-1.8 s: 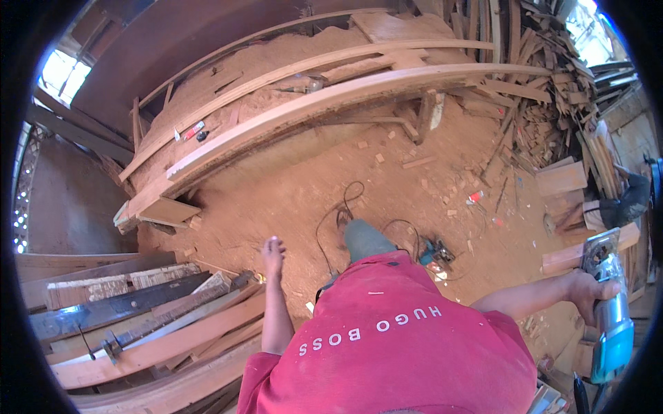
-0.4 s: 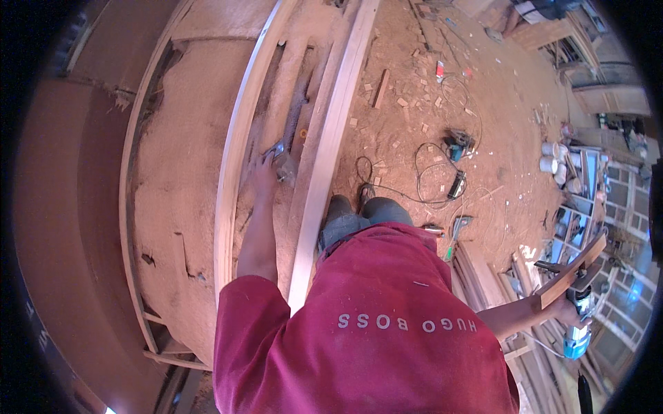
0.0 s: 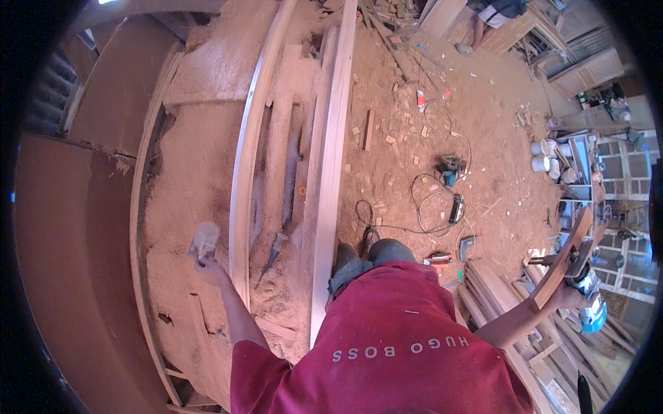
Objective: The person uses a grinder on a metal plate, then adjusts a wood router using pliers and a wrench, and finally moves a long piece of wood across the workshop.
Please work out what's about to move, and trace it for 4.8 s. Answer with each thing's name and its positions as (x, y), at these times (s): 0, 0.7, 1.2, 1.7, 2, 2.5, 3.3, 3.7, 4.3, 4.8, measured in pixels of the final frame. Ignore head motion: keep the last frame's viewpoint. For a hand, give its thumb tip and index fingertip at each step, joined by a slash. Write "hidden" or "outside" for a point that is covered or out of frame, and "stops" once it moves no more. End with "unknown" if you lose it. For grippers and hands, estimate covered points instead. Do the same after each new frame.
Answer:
teal wood router with guide fence: (586, 292) (594, 264) (567, 332) (447, 403) (397, 409) (359, 390) (337, 377) (337, 379) (345, 335) (343, 307)
small dusty grey plate: (204, 241) (194, 251) stops
long pale planed wooden beam: (334, 155) (325, 228) (322, 249) (325, 344) (325, 344) (325, 344) (325, 344) (325, 344) (323, 336) (324, 347)
left hand: (199, 256)/(198, 259) (329, 339)/(304, 334) (327, 341)/(305, 334) outside outside (360, 410)/(356, 405) (300, 371)/(300, 355) (305, 374)/(303, 356) (311, 372)/(313, 361) (310, 373)/(313, 362)
right hand: (597, 288)/(591, 264) (604, 267)/(597, 240) (573, 337)/(579, 307) (421, 405)/(448, 395) (357, 392)/(363, 382) (333, 385)/(338, 376) (315, 379)/(332, 369) (326, 376)/(341, 366) (326, 343)/(341, 324) (325, 307)/(351, 298)

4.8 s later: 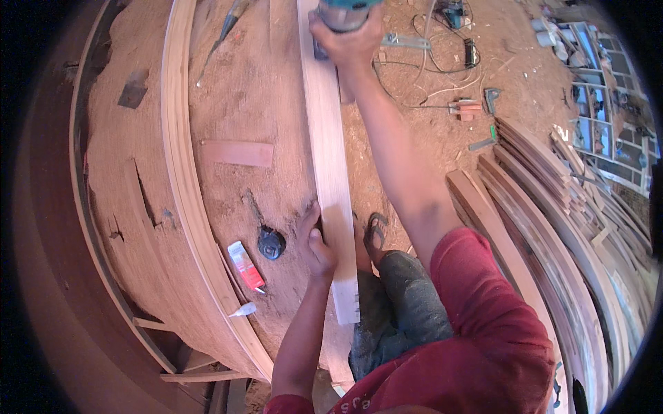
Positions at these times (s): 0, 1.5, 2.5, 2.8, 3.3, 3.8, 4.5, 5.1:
teal wood router with guide fence: (345, 16) (367, 57) (372, 237) (368, 336) (368, 325) (376, 232) (353, 142) (374, 359)
long pale planed wooden beam: (322, 93) (320, 114) (322, 149) (327, 175) (330, 179) (327, 149) (335, 177) (341, 213)
left hand: (314, 229)/(317, 208) (309, 228)/(319, 213) (293, 211)/(305, 197) (293, 201)/(310, 183) (291, 209)/(313, 188) (298, 215)/(314, 197) (299, 210)/(319, 194) (298, 195)/(314, 185)
right hand: (309, 17)/outside (309, 83)/(355, 49) (340, 258)/(368, 219) (361, 325)/(374, 315) (375, 305)/(364, 291) (340, 228)/(342, 213) (328, 95)/(367, 62) (369, 349)/(377, 340)

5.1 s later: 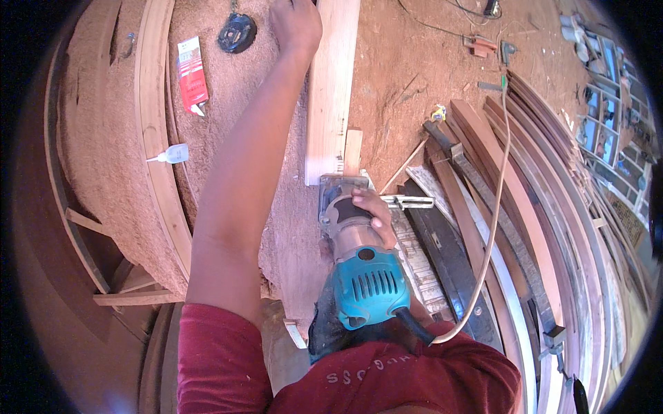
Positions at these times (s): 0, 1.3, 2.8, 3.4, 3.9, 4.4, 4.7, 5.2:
teal wood router with guide fence: (360, 259) (385, 85) hidden hidden hidden outside outside outside
long pale planed wooden beam: (336, 57) (335, 3) outside hidden hidden hidden hidden hidden
left hand: outside (273, 7)/(316, 1) (310, 15)/(277, 15) unknown
right hand: (353, 240)/(371, 218) (370, 44)/(372, 28) unknown

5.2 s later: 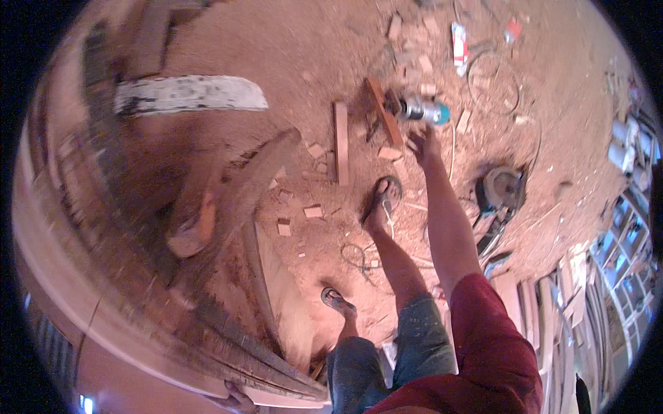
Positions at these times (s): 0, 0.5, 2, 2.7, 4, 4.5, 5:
long pale planed wooden beam: (88, 321) (112, 335) outside outside (201, 365) (195, 373) (195, 373)
left hand: (229, 383)/(204, 387) (240, 361)/(212, 357) outside (259, 406)/(244, 402) (252, 384)/(248, 385) (251, 382)/(246, 384) (256, 386)/(255, 388)
right hand: (424, 123)/(419, 124) (453, 264)/(461, 252) (189, 317)/(157, 306) (166, 391)/(149, 377) (159, 333)/(148, 320) (196, 344)/(180, 327) (190, 355)/(175, 352)

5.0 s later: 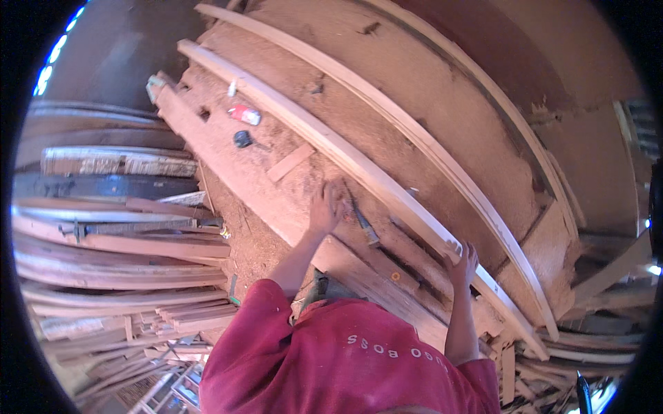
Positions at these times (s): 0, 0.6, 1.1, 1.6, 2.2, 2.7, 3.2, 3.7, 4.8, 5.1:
long pinkish wooden beam: hidden (127, 299) (127, 299) (127, 299) (80, 287) (91, 268) (254, 309) (343, 331) (338, 266) (343, 257)
left hand: (342, 201)/(330, 180) (258, 291)/(271, 293) (273, 352)/(278, 350) (128, 292)/(125, 299) (99, 280)/(98, 289) (137, 291)/(119, 297) (248, 306)/(218, 300) (281, 304)/(269, 286) (276, 253)/(285, 238) (284, 238)/(292, 220)
right hand: (449, 256)/(465, 242) (378, 270)/(383, 265) (323, 279)/(325, 273) (252, 253)/(254, 245) (190, 263)/(190, 255) (103, 300)/(93, 270) (266, 361)/(282, 311) outside/(483, 386) (456, 339)/(462, 330) (436, 331)/(439, 325)

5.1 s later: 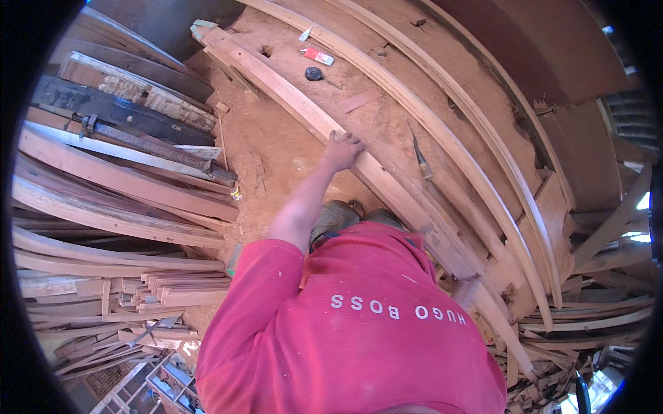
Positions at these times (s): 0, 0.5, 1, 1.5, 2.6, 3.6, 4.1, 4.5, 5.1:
long pinkish wooden beam: (399, 191) (389, 189) (381, 173) (233, 74) stops
long wooden beam with dark patches: hidden hidden hidden hidden (84, 243) (83, 152) (188, 101) (373, 103) (469, 171)
left hand: (350, 163)/(363, 144) (301, 211)/(293, 198) (300, 239)/(293, 235) (288, 247)/(284, 245) (89, 244)/(86, 260) (123, 236)/(110, 248) (197, 228)/(192, 211) (266, 206)/(246, 190) (313, 173)/(301, 137)
right hand: (476, 273)/(473, 273) (463, 249)/(452, 255) (413, 212)/(432, 194) (413, 223)/(424, 202) (242, 170)/(246, 156) (68, 231)/(71, 206) (124, 109)/(125, 96) (427, 67)/(428, 50) (555, 208)/(559, 166)

